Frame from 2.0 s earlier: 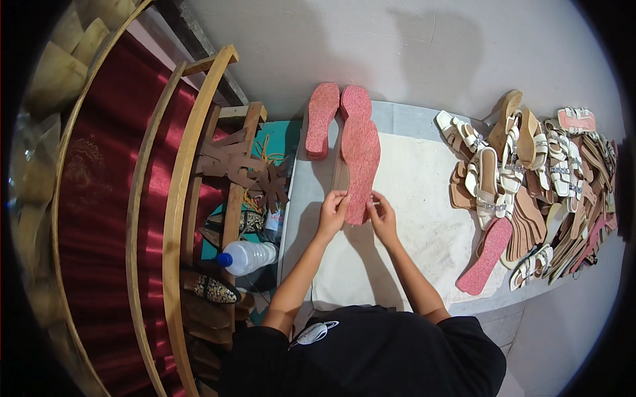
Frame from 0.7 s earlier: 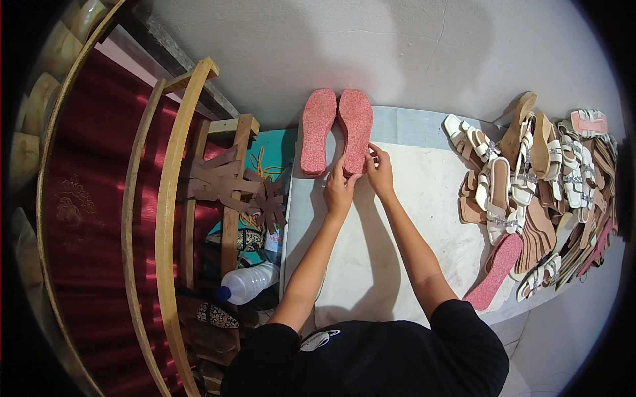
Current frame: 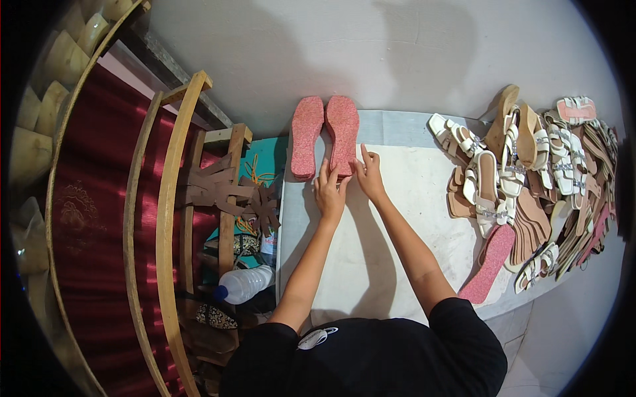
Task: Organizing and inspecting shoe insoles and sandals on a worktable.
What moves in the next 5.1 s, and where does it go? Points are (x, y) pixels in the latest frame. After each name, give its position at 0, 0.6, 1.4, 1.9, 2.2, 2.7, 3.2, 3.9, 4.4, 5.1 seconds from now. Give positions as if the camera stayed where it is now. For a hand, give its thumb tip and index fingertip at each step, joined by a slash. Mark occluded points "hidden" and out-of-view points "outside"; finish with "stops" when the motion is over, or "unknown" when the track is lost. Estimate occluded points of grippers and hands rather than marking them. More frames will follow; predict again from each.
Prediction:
pink speckled insole: (491, 263) (491, 263) (485, 257) (486, 260) (485, 269) (477, 257) (449, 256) (399, 255) (354, 183) (343, 131)
left hand: (348, 179)/(339, 165) (432, 257)/(435, 241) (463, 275)/(461, 266) (465, 273)/(463, 268) (463, 282)/(463, 277) unknown
right hand: (355, 161)/(358, 148) (439, 253)/(442, 242) (470, 278)/(478, 270) (475, 278)/(478, 271) (475, 289)/(480, 279) (482, 279)/(484, 265) (455, 292)/(462, 272) (426, 199)/(428, 177) (366, 208)/(370, 189) (354, 148)/(360, 138)

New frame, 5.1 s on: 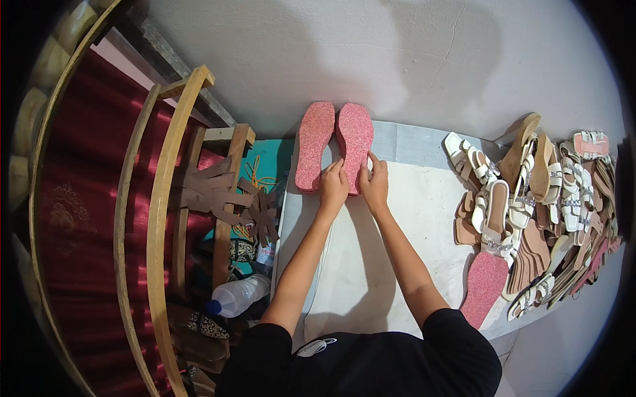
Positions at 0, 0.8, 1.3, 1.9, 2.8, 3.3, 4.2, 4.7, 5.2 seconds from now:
pink speckled insole: (481, 288) (481, 288) (481, 288) (481, 288) (481, 288) (481, 288) (470, 289) (455, 295) (416, 311)
left hand: (343, 169)/(342, 160) (347, 142)/(338, 143) (349, 143)/(334, 134) (351, 142)/(336, 130) (362, 166)/(346, 145) (417, 267)/(417, 251) (456, 295)/(455, 279) (441, 308)/(440, 295) (395, 328)/(399, 314)
right hand: (365, 164)/(372, 152) (369, 139)/(365, 130) (368, 142)/(367, 133) (369, 142)/(373, 134) (381, 163)/(388, 150) (427, 268)/(435, 253) (462, 311)/(473, 300) (437, 341)/(433, 330) (413, 338)/(405, 323)

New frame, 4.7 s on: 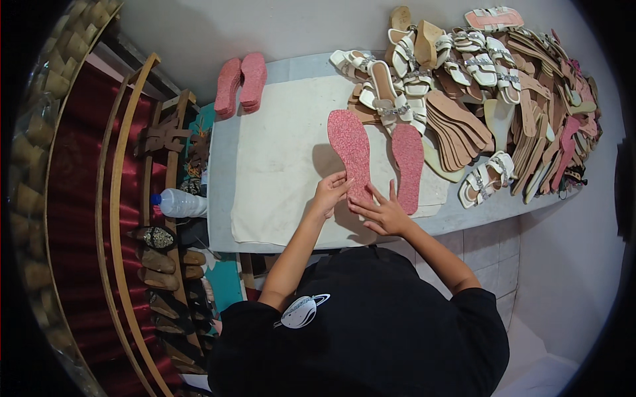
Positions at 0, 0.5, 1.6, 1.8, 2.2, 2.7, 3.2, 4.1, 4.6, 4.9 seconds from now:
pink speckled insole: (353, 157) (307, 169) (252, 119) (250, 99) (259, 72) (256, 76) (257, 77) (257, 80) (254, 75) (254, 75)
left hand: (351, 181)/(351, 172) (299, 197)/(304, 187) (250, 142)/(251, 134) (248, 117)/(249, 109) (255, 99)/(245, 88) (261, 110)/(242, 97) (260, 110)/(247, 98) (261, 111)/(249, 99) (289, 137)/(274, 116) (342, 178)/(338, 153)
right hand: (364, 224)/(352, 208) (318, 206)/(301, 185) (263, 97)/(267, 84) (259, 121)/(263, 110) (264, 87)/(269, 75) (262, 88)/(267, 78) (260, 91)/(266, 79) (263, 96)/(268, 83) (301, 132)/(307, 115) (353, 177)/(360, 163)

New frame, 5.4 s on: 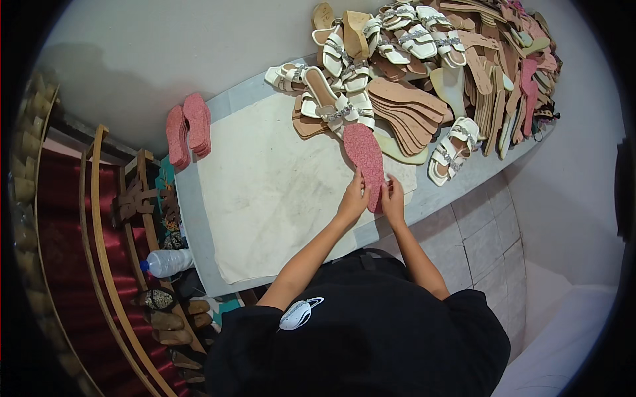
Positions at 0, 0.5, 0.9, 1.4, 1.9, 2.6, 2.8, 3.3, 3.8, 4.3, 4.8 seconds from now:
pink speckled insole: (367, 165) (312, 170) (267, 190) (234, 218) (203, 183) (202, 111) (204, 114) (198, 119) stops
left hand: (370, 188)/(360, 168) (312, 180)/(319, 180) (267, 198)/(274, 198) (236, 226)/(241, 220) (204, 194)/(208, 190) (206, 148)/(191, 139) (217, 149)/(194, 139) (213, 150)/(195, 139) unknown
right hand: (386, 184)/(391, 175) (340, 215)/(337, 195) (295, 226)/(279, 206) (234, 194)/(220, 184) (225, 190)/(225, 182) (216, 126)/(217, 124) (216, 128)/(218, 125) (214, 133)/(219, 126) (212, 133)/(218, 125) (225, 150)/(226, 141) (280, 177)/(281, 165)

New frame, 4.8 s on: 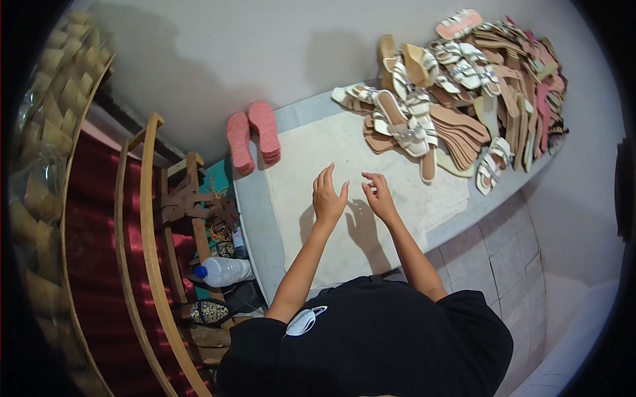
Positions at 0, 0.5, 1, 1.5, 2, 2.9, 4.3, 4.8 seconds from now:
pink speckled insole: (543, 93) (543, 93) (543, 93) (543, 93) (543, 93) (537, 91) (541, 110) (541, 114)
pink speckled insole: (545, 125) (545, 125) (545, 125) (545, 125) (544, 125) (533, 126) (535, 131) (535, 134)
left hand: (347, 185)/(332, 166) (417, 189)/(411, 166) (505, 195)/(506, 177) (533, 186)/(535, 171) (546, 133)/(545, 121) (535, 104)/(529, 91) (537, 108)/(533, 107) (536, 111)/(533, 111)
right hand: (364, 185)/(363, 175) (427, 199)/(428, 188) (505, 205)/(507, 196) (533, 190)/(535, 183) (547, 150)/(548, 145) (538, 136)/(540, 132) (542, 118)/(540, 116) (544, 120)/(541, 119)

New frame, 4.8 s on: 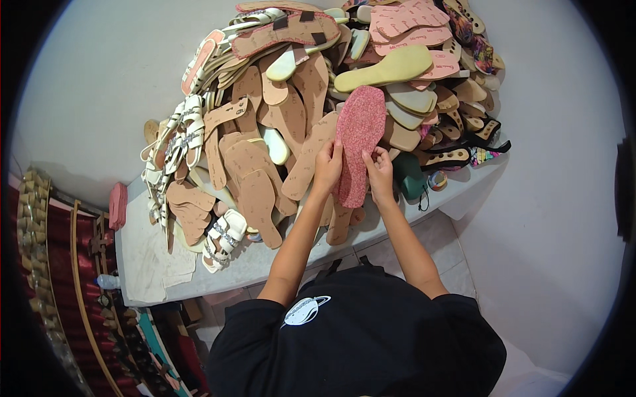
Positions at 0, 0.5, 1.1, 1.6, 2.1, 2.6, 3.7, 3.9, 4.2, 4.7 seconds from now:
pink speckled insole: (359, 142) (326, 165) (201, 241) (154, 286) (136, 281) (127, 264) (118, 258) (122, 266) (121, 257) (111, 234)
pink speckled insole: (343, 184) hidden hidden (164, 280) (147, 278) (140, 257) (141, 253) (151, 258) stops
left hand: (339, 142)/(344, 140) (311, 178)/(316, 173) (209, 252)/(207, 242) (163, 295)/(164, 287) (143, 290)/(145, 285) (131, 271)/(134, 266) (125, 267)/(129, 263) (126, 271)/(130, 266) (126, 268)/(130, 263) (118, 246)/(120, 242)
right hand: (365, 153)/(368, 149) (335, 171)/(343, 161) (217, 246)/(218, 229) (166, 286)/(164, 274) (147, 282)/(146, 273) (133, 266)/(136, 257) (131, 284)/(126, 276) (126, 266)/(124, 258) (123, 226)/(121, 214) (122, 255)/(122, 241)

